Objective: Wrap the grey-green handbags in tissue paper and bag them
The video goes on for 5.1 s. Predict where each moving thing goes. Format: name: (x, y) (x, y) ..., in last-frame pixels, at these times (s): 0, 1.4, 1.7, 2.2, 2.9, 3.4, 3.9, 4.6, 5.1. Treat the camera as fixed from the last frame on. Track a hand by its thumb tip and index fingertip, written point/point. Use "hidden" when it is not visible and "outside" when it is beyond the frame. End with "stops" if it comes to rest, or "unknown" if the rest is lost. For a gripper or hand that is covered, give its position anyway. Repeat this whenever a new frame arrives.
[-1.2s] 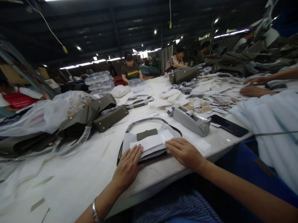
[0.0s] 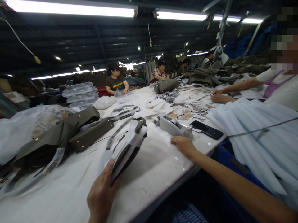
grey-green handbag wrapped in tissue: (128, 147) (129, 147) (128, 147) (127, 146) (136, 138) (142, 154) (141, 153) (139, 153) (143, 152)
small tissue paper strip: hidden hidden hidden (165, 184) (149, 193) (137, 168) (127, 144) (117, 142) (119, 168)
left hand: (114, 174)/(111, 162) (114, 174)/(111, 162) (115, 174)/(111, 162) (113, 172)/(108, 161) (125, 161)/(124, 148) (136, 174)/(142, 164) stops
right hand: (173, 142)/(171, 144) (168, 137)/(167, 138) (163, 137)/(162, 139) (145, 163)/(146, 147) (130, 190)/(127, 169) (139, 164)/(134, 164) (120, 138)/(122, 137) (114, 142)/(117, 142) (120, 165)/(120, 166)

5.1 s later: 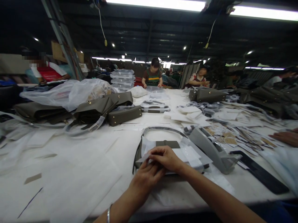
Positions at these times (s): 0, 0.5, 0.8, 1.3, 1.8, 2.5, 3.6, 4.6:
small tissue paper strip: (146, 157) (150, 164) (152, 166) (154, 179) (156, 177) (157, 180) (158, 206) outside
left hand: (160, 172)/(167, 166) (158, 173)/(161, 168) (156, 175)/(157, 165) (152, 173)/(158, 162) (151, 174)/(160, 164) (151, 174)/(160, 165) (152, 176)/(161, 164) (150, 174)/(161, 165)
right hand: (149, 157)/(148, 157) (156, 165)/(154, 164) (158, 168)/(154, 166) (161, 175)/(160, 179) (154, 147)/(153, 147) (164, 163)/(159, 162) (171, 214)/(158, 204) outside

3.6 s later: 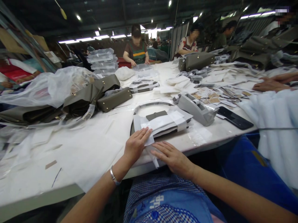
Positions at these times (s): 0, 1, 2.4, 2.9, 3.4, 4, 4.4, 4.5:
small tissue paper strip: (153, 156) (154, 169) (153, 164) (151, 172) (149, 134) (148, 131) (146, 128) (146, 126)
left hand: (147, 140)/(152, 130) (144, 139)/(151, 130) (145, 139)/(150, 132) (144, 139)/(150, 131) (144, 139)/(149, 135) (142, 140)/(145, 132) (147, 137)/(149, 128) (146, 136)/(150, 127)
right hand: (162, 159)/(152, 155) (160, 174)/(157, 171) (157, 152)/(151, 143) (156, 163)/(147, 164) (153, 129)/(145, 131) (145, 126)/(148, 125) (144, 122)/(146, 120) (146, 120)/(146, 116)

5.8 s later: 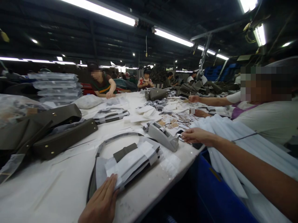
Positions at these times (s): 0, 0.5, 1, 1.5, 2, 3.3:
grey-green handbag wrapped in tissue: (130, 161) (128, 161) (125, 164) (122, 163) (124, 162) (129, 162)
piece of clear tape: (180, 137) (178, 144) (109, 169) (112, 168) (112, 156) hidden
left hand: (115, 191)/(116, 175) (115, 190)/(117, 174) (112, 190)/(115, 175) (110, 192)/(115, 178) (110, 191)/(115, 177) (98, 147)/(96, 148)
right hand: (180, 134)/(181, 137) (177, 146)/(179, 147) (114, 170)/(114, 170) (111, 171)/(113, 163) (106, 157)/(111, 156) (172, 121)/(172, 120)

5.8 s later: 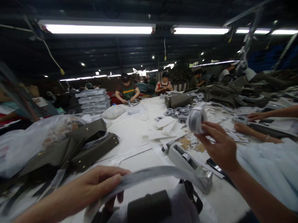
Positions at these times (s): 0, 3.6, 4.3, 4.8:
grey-green handbag wrapped in tissue: (151, 209) hidden (140, 216) outside
coiled tissue-wrapped strap: (197, 120) hidden (119, 183) (121, 182)
small brown paper band: hidden hidden (207, 163) (158, 181)
right hand: (197, 135)/(197, 128) (195, 153)/(196, 150) (203, 166)/(204, 162) (171, 192)/(169, 192)

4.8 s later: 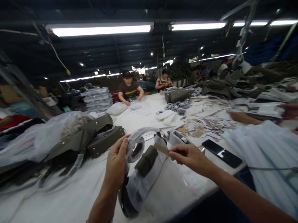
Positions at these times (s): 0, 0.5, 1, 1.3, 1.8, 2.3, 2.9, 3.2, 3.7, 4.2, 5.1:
grey-green handbag wrapped in tissue: (145, 173) (142, 180) (144, 180) (141, 176) (143, 177) (144, 178) (145, 177) (146, 173) (148, 172) (147, 176) (150, 164)
coiled tissue-wrapped strap: (136, 147) (140, 147) (146, 143) (144, 146) (145, 145) (144, 147) (145, 148) (146, 147) (145, 146) (144, 147) (131, 145)
small brown paper band: (162, 149) (142, 150) (129, 142) (129, 143) (140, 154) (146, 160) (140, 155) (138, 156) (138, 156) (139, 156) (127, 145)
left hand: (127, 139)/(129, 135) (133, 146)/(136, 140) (135, 150)/(137, 141) (133, 148)/(117, 136) (136, 152)/(133, 149) (135, 151)/(134, 148) (137, 154)/(136, 150) (135, 156)/(137, 153) (136, 162)/(139, 150) (136, 165)/(136, 149) (130, 145)/(126, 140)
right hand: (171, 153)/(170, 155) (139, 153)/(139, 157) (139, 152)/(135, 152) (138, 155)/(135, 157) (139, 155)/(140, 163) (145, 158)/(141, 163) (143, 157)/(141, 167) (140, 157)/(138, 157) (140, 155)/(138, 160) (140, 157)/(139, 161) (193, 144)/(197, 149)

